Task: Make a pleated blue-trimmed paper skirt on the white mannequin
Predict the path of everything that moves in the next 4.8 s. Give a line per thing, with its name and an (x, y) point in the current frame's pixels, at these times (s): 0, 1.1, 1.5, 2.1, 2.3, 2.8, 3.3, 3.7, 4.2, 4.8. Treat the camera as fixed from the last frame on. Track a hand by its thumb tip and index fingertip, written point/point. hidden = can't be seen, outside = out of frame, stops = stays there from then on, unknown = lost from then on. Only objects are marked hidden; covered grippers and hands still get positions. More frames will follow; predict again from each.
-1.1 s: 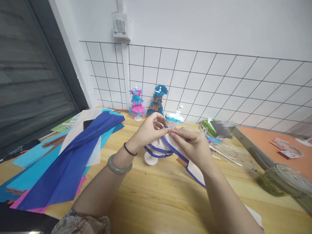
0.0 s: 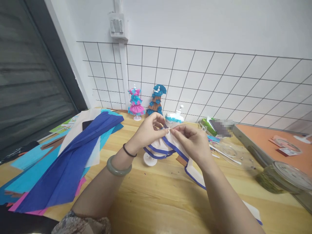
left hand: (170, 130)/(166, 123) (169, 134)/(169, 127) (162, 129)/(162, 125) (160, 128)/(158, 126) (159, 127)/(160, 125) (162, 128)/(164, 125) (168, 134)/(170, 129) (168, 132)/(169, 126) (168, 131)/(168, 123) (168, 131)/(170, 124)
right hand: (172, 131)/(172, 134) (171, 133)/(176, 136) (168, 140)/(170, 135) (167, 140)/(163, 144) (166, 141)/(162, 144) (174, 130)/(174, 131) (169, 133)/(172, 138) (169, 133)/(174, 138) (170, 134)/(169, 137) (171, 135)/(167, 135)

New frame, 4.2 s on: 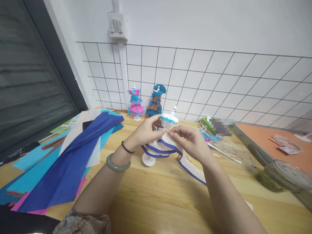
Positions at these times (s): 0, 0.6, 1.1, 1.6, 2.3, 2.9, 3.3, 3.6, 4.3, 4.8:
cream paper strip with blue trim: (192, 168) (192, 168) (192, 168) (195, 169) (196, 168) (196, 173) (195, 170) (194, 168) (193, 164) (194, 165)
left hand: (168, 130)/(168, 122) (168, 130)/(169, 123) (168, 131)/(169, 121) (169, 131)/(169, 121) (172, 131)/(170, 123) (167, 126)/(164, 124) (166, 123)/(165, 119) (167, 129)/(164, 112) (171, 138)/(173, 126) (169, 135)/(169, 123)
right hand: (170, 133)/(169, 136) (171, 135)/(166, 134) (170, 132)/(172, 135) (171, 132)/(173, 135) (172, 132)/(173, 134) (172, 138)/(166, 138) (169, 143)/(164, 144) (177, 131)/(173, 134) (169, 136)/(174, 140) (170, 136)/(175, 139)

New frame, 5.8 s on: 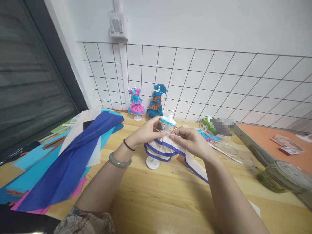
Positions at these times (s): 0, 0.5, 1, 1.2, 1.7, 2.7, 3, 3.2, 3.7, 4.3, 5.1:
white mannequin with tiered paper dress: (162, 142) (162, 143) (163, 143) (163, 143) (163, 143) (158, 139) (158, 138) (160, 140) (163, 145) stops
cream paper strip with blue trim: (196, 166) (196, 166) (196, 165) (196, 165) (195, 169) (191, 168) (191, 170) (192, 169) (191, 171) (193, 171) (195, 170)
left hand: (168, 135)/(168, 124) (167, 138)/(170, 126) (169, 137)/(171, 126) (169, 137)/(171, 125) (171, 135)/(170, 125) (166, 125)/(163, 119) (164, 124)/(157, 106) (166, 130)/(162, 108) (169, 136)/(170, 114) (171, 140)/(172, 114) (168, 137)/(170, 116)
right hand: (170, 137)/(170, 140) (170, 137)/(168, 139) (169, 136)/(171, 139) (169, 135)/(172, 140) (169, 134)/(172, 139) (169, 139)/(164, 141) (170, 140)/(165, 139) (174, 132)/(173, 133) (169, 139)/(173, 141) (170, 140)/(173, 141) (173, 139)/(170, 142)

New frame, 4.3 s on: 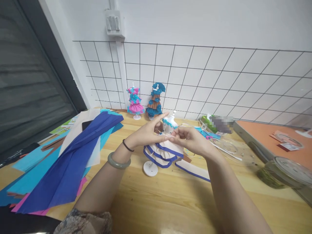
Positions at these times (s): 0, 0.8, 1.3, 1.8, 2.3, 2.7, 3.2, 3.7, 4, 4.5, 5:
white mannequin with tiered paper dress: (163, 143) (161, 143) (162, 143) (162, 143) (163, 143) (159, 142) (157, 140) (161, 144) stops
cream paper strip with blue trim: (193, 170) (194, 168) (194, 166) (194, 163) (195, 161) (196, 163) (191, 171) (190, 166) (190, 164) (192, 159) (192, 159)
left hand: (170, 138)/(170, 113) (167, 136)/(169, 114) (168, 135)/(169, 115) (169, 135)/(170, 116) (171, 136)/(169, 119) (166, 130)/(163, 116) (164, 126)/(160, 108) (167, 136)/(168, 124) (166, 138)/(168, 119) (166, 136)/(167, 115) (167, 135)/(169, 113)
right hand: (169, 139)/(172, 140) (172, 137)/(169, 140) (170, 136)/(172, 139) (169, 135)/(172, 140) (169, 135)/(173, 140) (170, 139)/(170, 133) (166, 142)/(161, 143) (169, 137)/(168, 137) (168, 142)/(171, 145) (165, 141)/(169, 141) (167, 138)/(171, 139)

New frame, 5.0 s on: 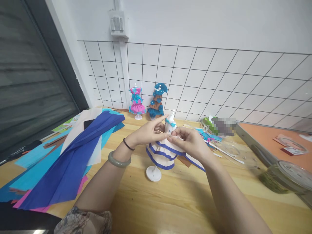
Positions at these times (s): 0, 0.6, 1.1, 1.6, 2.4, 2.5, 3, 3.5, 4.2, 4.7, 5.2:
cream paper strip with blue trim: (194, 161) (194, 160) (195, 160) (194, 159) (195, 161) (195, 161) (195, 161) (195, 160) (177, 139) (167, 134) (181, 151)
left hand: (169, 136)/(171, 114) (170, 135)/(170, 115) (171, 138)/(173, 123) (171, 138)/(173, 124) (171, 139)/(173, 124) (170, 139)/(173, 124) (170, 138)/(174, 124) (173, 139)/(174, 124) (170, 129)/(168, 122) (167, 127)/(161, 107) (166, 126)/(162, 110)
right hand: (169, 138)/(172, 140) (170, 137)/(175, 140) (173, 138)/(172, 144) (173, 139)/(173, 145) (173, 137)/(176, 142) (173, 137)/(176, 141) (172, 137)/(176, 141) (172, 137)/(177, 142) (170, 143)/(173, 136) (172, 140)/(165, 141) (172, 144)/(164, 142)

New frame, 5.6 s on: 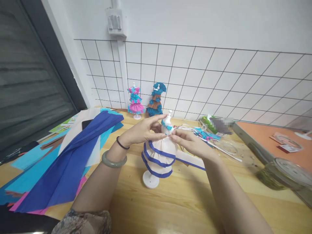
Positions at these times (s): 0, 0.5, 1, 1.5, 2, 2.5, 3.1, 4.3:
white mannequin with tiered paper dress: (161, 147) (164, 142) stops
right hand: (171, 135)/(170, 141) (170, 135)/(173, 140) (169, 134)/(172, 138) (171, 134)/(174, 136) (173, 137)/(173, 140) stops

